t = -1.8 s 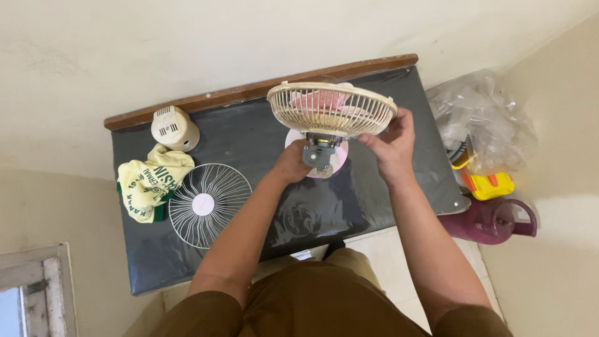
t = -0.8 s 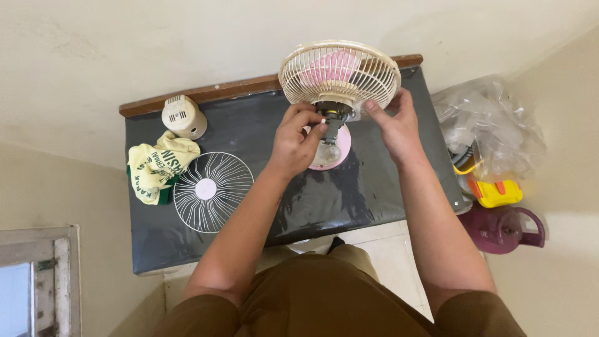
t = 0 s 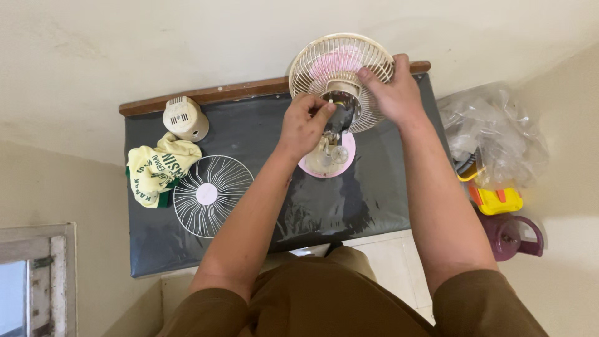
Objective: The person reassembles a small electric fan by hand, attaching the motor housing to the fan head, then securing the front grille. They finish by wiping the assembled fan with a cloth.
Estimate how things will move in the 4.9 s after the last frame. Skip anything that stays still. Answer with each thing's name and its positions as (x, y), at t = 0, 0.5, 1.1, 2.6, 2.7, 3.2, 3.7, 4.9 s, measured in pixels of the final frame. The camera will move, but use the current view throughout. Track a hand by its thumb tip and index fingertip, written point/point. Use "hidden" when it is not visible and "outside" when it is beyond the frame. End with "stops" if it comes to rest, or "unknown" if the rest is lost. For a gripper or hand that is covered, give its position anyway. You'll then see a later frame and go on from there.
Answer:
left hand: (332, 108)/(327, 109) (339, 160)/(330, 143) (348, 152)/(342, 135) (346, 142)/(340, 131) (353, 144)/(342, 133) (344, 135)/(322, 116) (349, 134)/(334, 118) (340, 144)/(353, 119)
right hand: (361, 72)/(386, 65) (338, 118)/(347, 96) (342, 123)/(344, 112) (345, 123)/(339, 112) (344, 122)/(339, 111) (341, 124)/(341, 112) (344, 123)/(343, 114) (352, 126)/(343, 112)

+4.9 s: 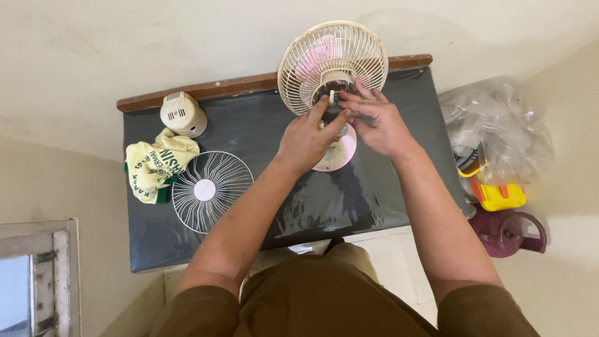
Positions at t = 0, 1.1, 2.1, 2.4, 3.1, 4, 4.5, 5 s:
small desk fan with pink blades and base: (332, 88) (326, 62) (326, 62) (326, 62) (326, 62) (326, 62) (326, 62) (335, 61)
cream plastic motor housing: (183, 114) (191, 104) (223, 98) (293, 90) (340, 98) stops
left hand: (336, 138)/(348, 112) (188, 116)/(183, 82) (251, 131)/(207, 92) (311, 142)/(271, 84) (348, 135)/(311, 84) (347, 133)/(318, 87) (339, 113)/(322, 85) (334, 136)/(299, 56)
right hand: (348, 120)/(339, 105) (229, 137)/(246, 111) (247, 134)/(276, 88) (325, 104)/(337, 71) (348, 110)/(358, 74) (346, 115)/(353, 80) (354, 107)/(353, 82) (382, 101)/(412, 52)

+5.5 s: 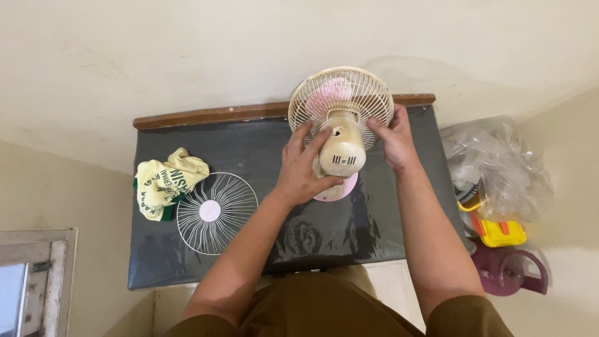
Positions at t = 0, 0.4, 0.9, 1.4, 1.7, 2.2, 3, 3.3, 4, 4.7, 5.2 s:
small desk fan with pink blades and base: (340, 114) (341, 114) (341, 114) (345, 115) (344, 114) (344, 114) (345, 114) (354, 123) (366, 148) (357, 157) (335, 165)
cream plastic motor housing: (342, 148) (339, 146) (333, 146) (339, 147) (339, 146) (339, 146) (338, 146) (339, 145) (331, 144) (321, 150) (318, 133)
left hand: (342, 185)/(328, 129) (333, 179)/(315, 133) (311, 180)/(298, 102) (326, 172)/(322, 121) (320, 188)/(320, 124) (324, 183)/(314, 118) (326, 167)/(306, 106) (319, 162)/(309, 150) (336, 167)/(309, 136) (372, 204)/(359, 163) (301, 197)/(318, 163)
right hand: (370, 118)/(381, 105) (363, 131)/(387, 104) (348, 182)/(407, 115) (343, 178)/(377, 126) (345, 178)/(368, 133) (349, 168)/(373, 137) (382, 153)/(391, 125) (400, 136)/(407, 129) (394, 176)/(399, 175) (392, 125)/(397, 115) (374, 171)/(383, 163)

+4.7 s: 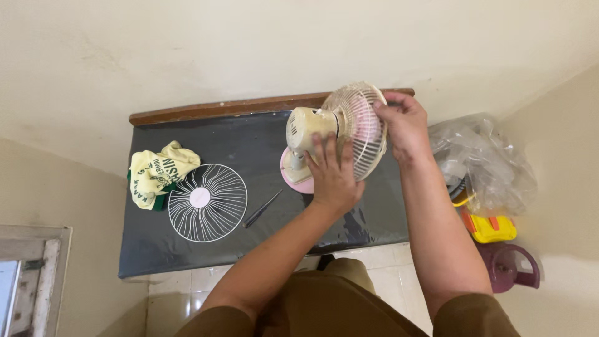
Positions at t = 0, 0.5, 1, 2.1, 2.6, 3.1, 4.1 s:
small desk fan with pink blades and base: (344, 136) (322, 139) (318, 144) (322, 133) (325, 135) (328, 151) (316, 128)
cream plastic motor housing: (311, 130) (309, 113) (316, 116) (321, 109) (322, 111) (325, 117) (307, 83)
left hand: (361, 180)/(347, 140) (292, 174)/(308, 138) (293, 164)/(298, 138) (302, 150)/(310, 114) (304, 150)/(310, 121) (307, 153)/(311, 130) (289, 111)/(279, 84)
right hand: (376, 102)/(380, 94) (360, 144)/(369, 137) (358, 149)/(357, 127) (360, 138)/(351, 123) (367, 168)/(381, 134) (319, 204)/(318, 181) (316, 213)/(315, 180)

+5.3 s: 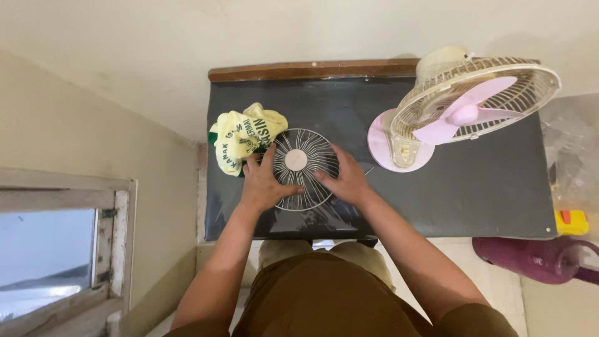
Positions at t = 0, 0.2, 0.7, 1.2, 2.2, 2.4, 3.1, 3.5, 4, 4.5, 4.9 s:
cream plastic motor housing: (442, 62) (442, 62) (442, 62) (442, 62) (442, 62) (442, 62) (442, 62) (442, 62) (442, 62) (453, 55) (466, 55)
white wire front grille: (299, 168) (309, 169) (416, 195) (543, 155) (519, 134) (520, 131) (518, 131) (528, 129) (515, 131) (517, 122) (532, 129)
left hand: (301, 192)/(270, 143) (305, 200)/(273, 142) (369, 239)/(350, 162) (466, 173)/(446, 100) (455, 151)/(432, 84) (453, 154)/(434, 85) (451, 153)/(429, 82) (453, 154)/(438, 85) (442, 151)/(409, 86) (437, 158)/(403, 73) (442, 155)/(425, 80)
right hand: (317, 175)/(334, 144) (333, 175)/(356, 144) (436, 189)/(435, 180) (542, 156)/(548, 137) (511, 136)/(524, 120) (514, 136)/(525, 121) (511, 135)/(527, 118) (517, 138)/(531, 121) (525, 134)/(540, 96) (515, 132)/(506, 102) (514, 157)/(526, 101)

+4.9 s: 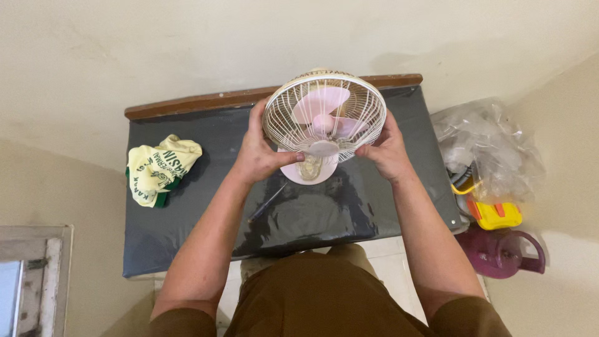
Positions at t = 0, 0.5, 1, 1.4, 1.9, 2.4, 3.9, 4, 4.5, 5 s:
small desk fan with pink blades and base: (322, 125) (326, 124) (342, 128) (340, 127) (340, 124) (344, 122) (338, 123) (336, 124) (353, 118) (353, 118)
cream plastic motor housing: (319, 69) (329, 69) (351, 76) hidden hidden hidden (354, 72) (352, 74) (360, 64) (360, 64)
white wire front grille: (324, 124) (330, 121) (346, 129) (346, 126) (345, 122) (347, 121) (341, 123) (339, 124) (360, 116) (360, 116)
yellow cloth with green print: (162, 169) (162, 169) (162, 169) (162, 169) (162, 169) (162, 169) (162, 169) (162, 169) (171, 153) (240, 107)
left hand: (304, 157)/(274, 95) (303, 154)/(281, 92) (317, 161)/(298, 94) (312, 165)/(287, 94) (318, 146)/(296, 92) (322, 160)/(284, 92) (310, 151)/(293, 86) (305, 152)/(285, 90) (208, 160)/(180, 132) (256, 137)/(240, 105)
right hand: (358, 149)/(368, 102) (359, 151)/(373, 108) (372, 162)/(391, 120) (370, 159)/(393, 117) (372, 153)/(389, 118) (383, 156)/(398, 110) (375, 166)/(390, 118) (386, 155)/(395, 118) (378, 161)/(416, 147) (344, 158)/(416, 119)

